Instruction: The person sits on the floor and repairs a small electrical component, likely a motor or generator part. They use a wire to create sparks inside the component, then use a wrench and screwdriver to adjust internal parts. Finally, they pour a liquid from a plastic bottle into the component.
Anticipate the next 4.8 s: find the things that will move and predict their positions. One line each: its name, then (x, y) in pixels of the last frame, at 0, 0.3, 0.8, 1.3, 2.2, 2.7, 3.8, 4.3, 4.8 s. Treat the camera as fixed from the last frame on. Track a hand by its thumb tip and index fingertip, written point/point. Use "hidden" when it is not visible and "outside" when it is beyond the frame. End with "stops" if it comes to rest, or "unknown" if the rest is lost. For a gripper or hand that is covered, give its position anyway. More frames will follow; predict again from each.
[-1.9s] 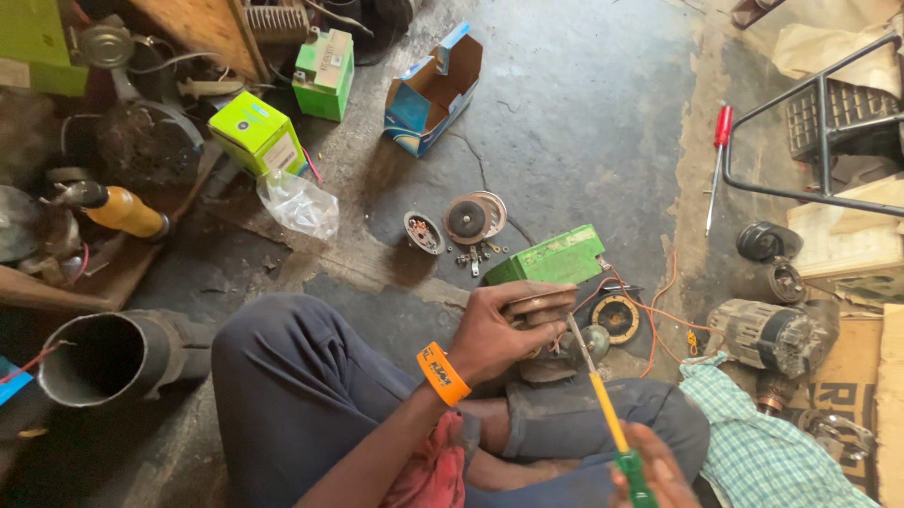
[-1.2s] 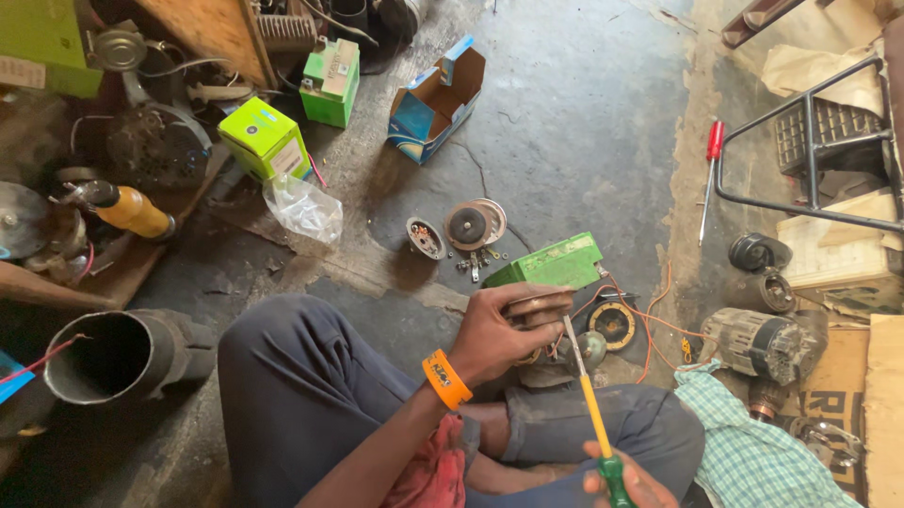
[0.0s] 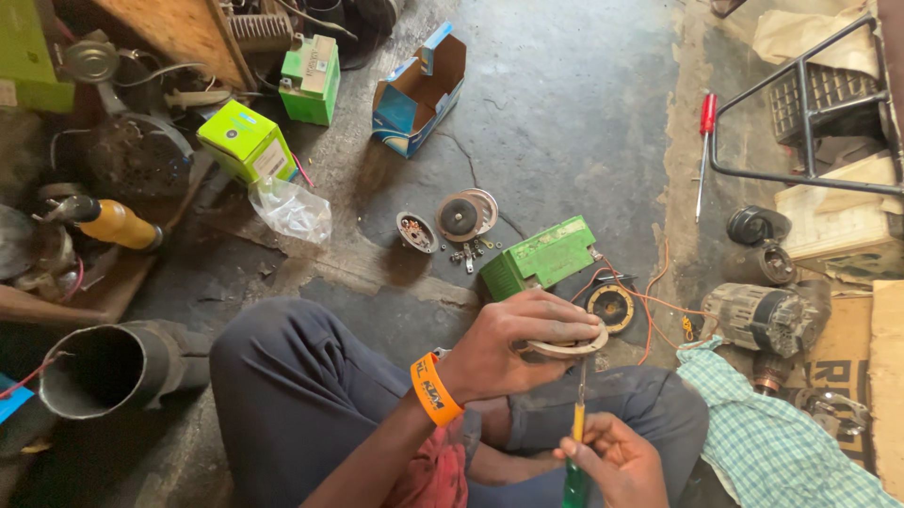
round metal horn housing: (565, 343) (559, 336) (577, 359) (570, 368) (579, 371) (535, 307) (565, 333) (526, 301) (518, 279)
yellow screwdriver with green handle: (578, 435) (593, 418) (608, 380) (612, 384) (620, 389) (602, 387) (627, 414) (620, 422) (574, 425)
small silver metal contact strip: hidden (573, 329) (588, 353) (586, 359) (595, 361) hidden (565, 319) hidden hidden
left hand: (562, 363)/(594, 329) (562, 355)/(583, 300) (567, 380)/(604, 318) (571, 388)/(589, 346) (571, 393)/(594, 358) (555, 324)/(554, 293) (567, 353)/(591, 328) (555, 321)/(544, 279) (523, 292)/(525, 264)
right hand: (572, 446)/(570, 428) (600, 412)/(583, 398) (590, 377)/(576, 374) (586, 383)/(573, 375) (594, 389)/(578, 381) (590, 409)/(587, 368) (641, 455)/(625, 420) (637, 487)/(622, 454) (608, 474)/(579, 450)

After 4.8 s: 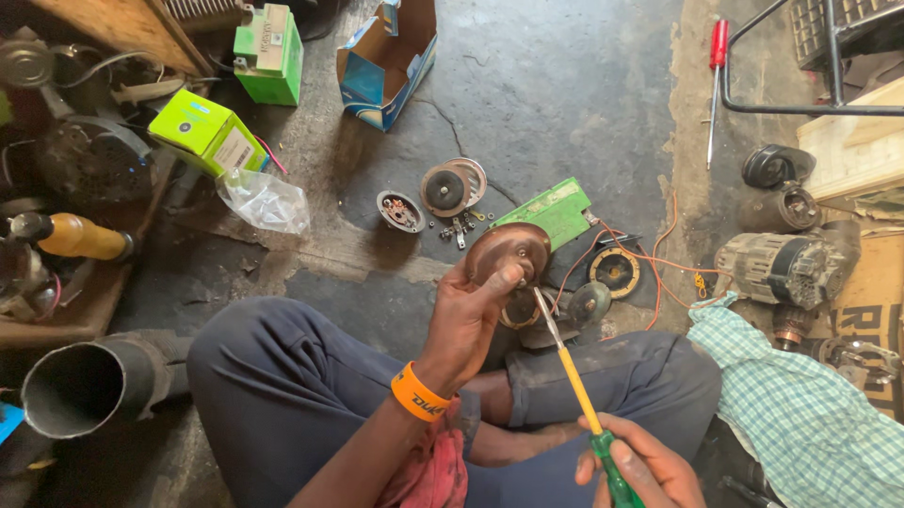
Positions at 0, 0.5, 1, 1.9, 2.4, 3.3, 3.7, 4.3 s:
round metal horn housing: (508, 258) (515, 260) (517, 261) (519, 261) (521, 275) (518, 261) (538, 278) (553, 291)
yellow screwdriver with green handle: (583, 399) (592, 397) (591, 396) (589, 395) (584, 393) (589, 373) (566, 398) (568, 407)
left hand: (514, 272)/(515, 240) (517, 276)/(521, 249) (520, 278)/(523, 249) (518, 279)/(520, 248) (536, 299)/(534, 254) (525, 285)/(523, 245) (548, 308)/(551, 266) (559, 319)/(563, 279)
right hand: (620, 449)/(589, 425) (631, 446)/(592, 435) (629, 443)/(594, 437) (627, 449)/(587, 436) (624, 442)/(576, 415) (598, 420)/(606, 377) (571, 413)/(553, 407) (566, 401)/(558, 395)

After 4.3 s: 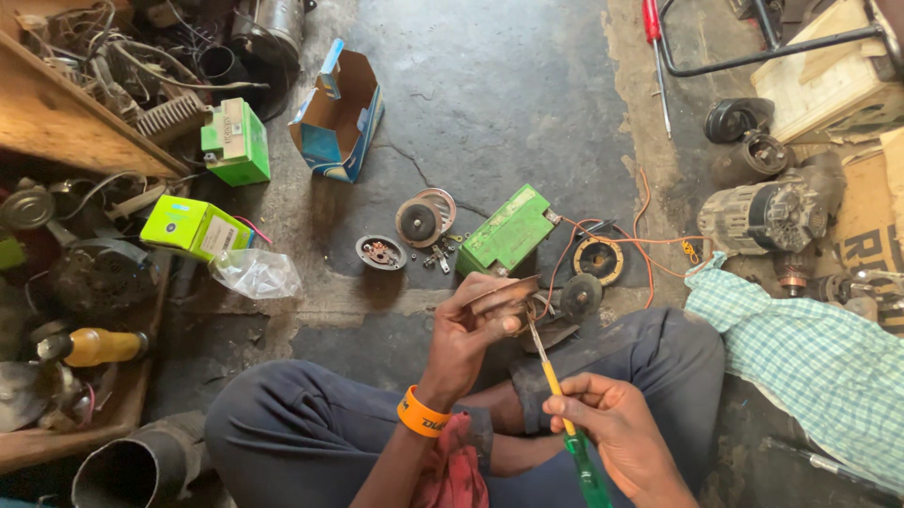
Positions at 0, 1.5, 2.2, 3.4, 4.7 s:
round metal horn housing: (504, 301) (544, 346) (542, 407) (561, 427) (499, 304)
yellow screwdriver with green handle: (561, 406) (597, 441) (618, 482) (637, 501) (580, 413)
small silver metal contact strip: hidden (554, 346) (554, 411) (575, 436) hidden
left hand: (515, 325)/(512, 287) (546, 396)/(554, 356) (528, 454)/(546, 424) (547, 467)/(560, 441) (498, 321)/(509, 284)
right hand: (556, 401)/(550, 396) (572, 407)/(561, 392) (619, 454)/(605, 434) (628, 471)/(605, 438) (599, 448)/(576, 391)

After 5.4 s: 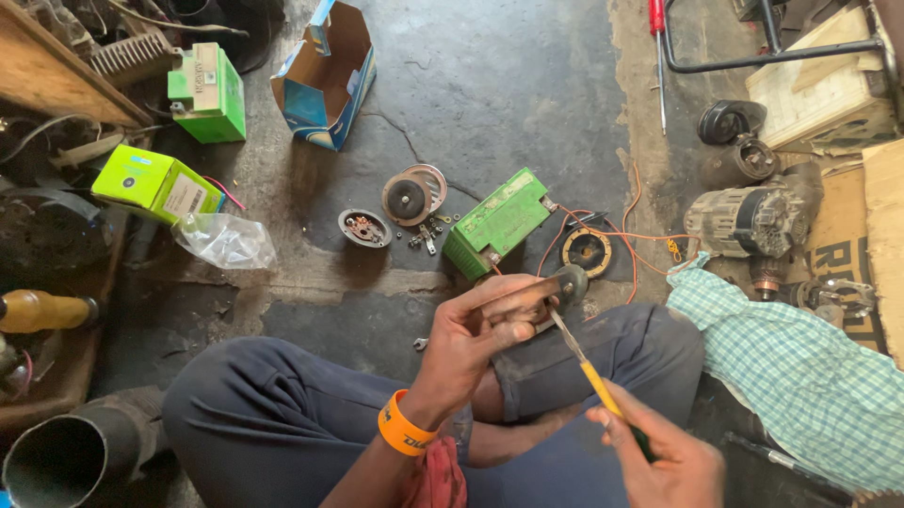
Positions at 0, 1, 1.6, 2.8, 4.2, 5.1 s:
round metal horn housing: (518, 302) (540, 304) (506, 277) (488, 307) (423, 260) (420, 249)
yellow screwdriver with green handle: (600, 388) (583, 369) (575, 392) (420, 354) (420, 354) (422, 362)
left hand: (529, 330)/(536, 277) (556, 338)/(561, 285) (514, 316)/(521, 274) (461, 310)/(496, 251) (436, 283)/(397, 214) (416, 241)/(437, 253)
right hand: (609, 419)/(606, 381) (591, 390)/(580, 371) (562, 351)/(559, 343) (489, 296)/(489, 284) (442, 316)/(444, 316) (425, 383)/(441, 360)

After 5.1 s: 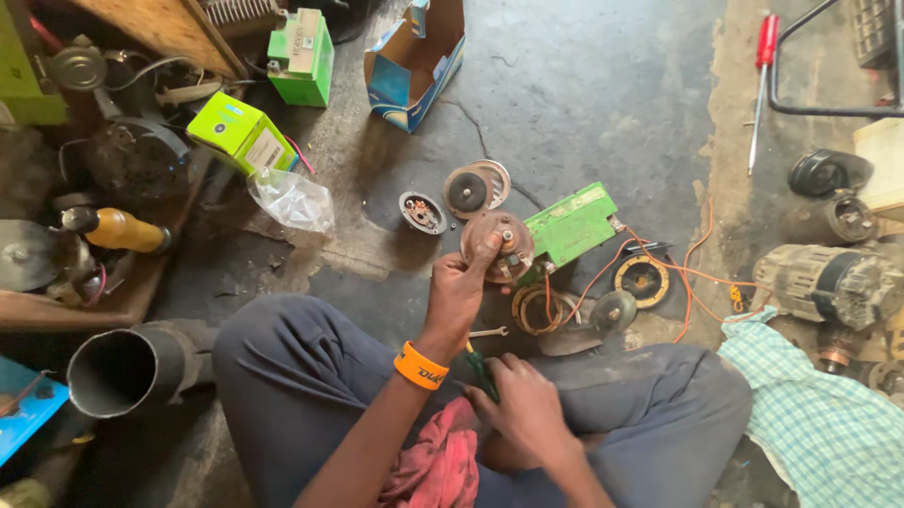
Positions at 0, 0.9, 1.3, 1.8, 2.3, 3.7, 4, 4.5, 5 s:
round metal horn housing: (497, 248) (493, 234) (497, 240) (501, 248) (491, 256) (172, 443) (230, 460) (281, 426) (209, 496)
yellow screwdriver with green handle: (476, 361) (652, 347) (632, 368) (618, 341) (523, 329) (391, 309) stops
left hand: (495, 240)/(512, 255) (496, 244)/(507, 229) (492, 243)/(508, 233) (495, 249)/(512, 234) (504, 282)/(482, 240) (127, 467)/(144, 416) (188, 484)/(213, 441) (244, 434)/(269, 408) (129, 489)/(162, 425)
right hand: (473, 383)/(492, 364) (634, 416)/(653, 373) (603, 409)/(624, 363) (610, 392)/(611, 363) (520, 354)/(527, 345) outside outside outside (311, 459)/(301, 388)

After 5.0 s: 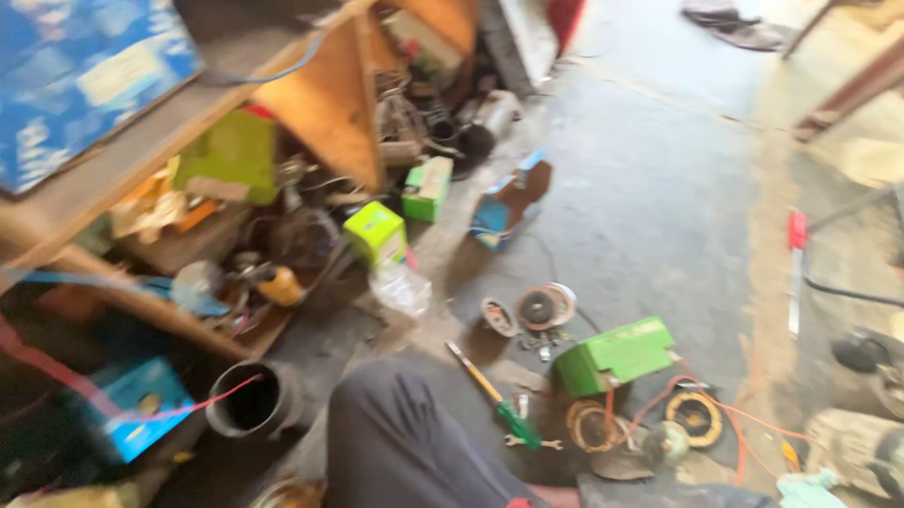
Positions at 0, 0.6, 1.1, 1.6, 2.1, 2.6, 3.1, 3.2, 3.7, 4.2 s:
round metal horn housing: (290, 497) (509, 380) (577, 376) (599, 406) (618, 423) (620, 428) (622, 429) (621, 432) (608, 390) (618, 383)
clear plastic bottle with blue cap: hidden hidden outside outside (850, 498) (840, 479) (850, 493) (860, 481) (750, 484) (750, 481)
left hand: (233, 463)/(272, 415) (472, 350)/(529, 353) (544, 340)/(594, 359) (566, 352)/(632, 395) (591, 368)/(649, 422) (598, 370)/(652, 428) (599, 373)/(654, 429) (597, 373)/(657, 430) (628, 399)/(628, 373) (626, 358)/(638, 359)
right hand: (446, 459)/(433, 402) (569, 412)/(565, 368) (616, 421)/(616, 378) outside outside (796, 484)/outside outside/(895, 480) (829, 501)/(899, 469) outside/(747, 471) outside/(711, 455)

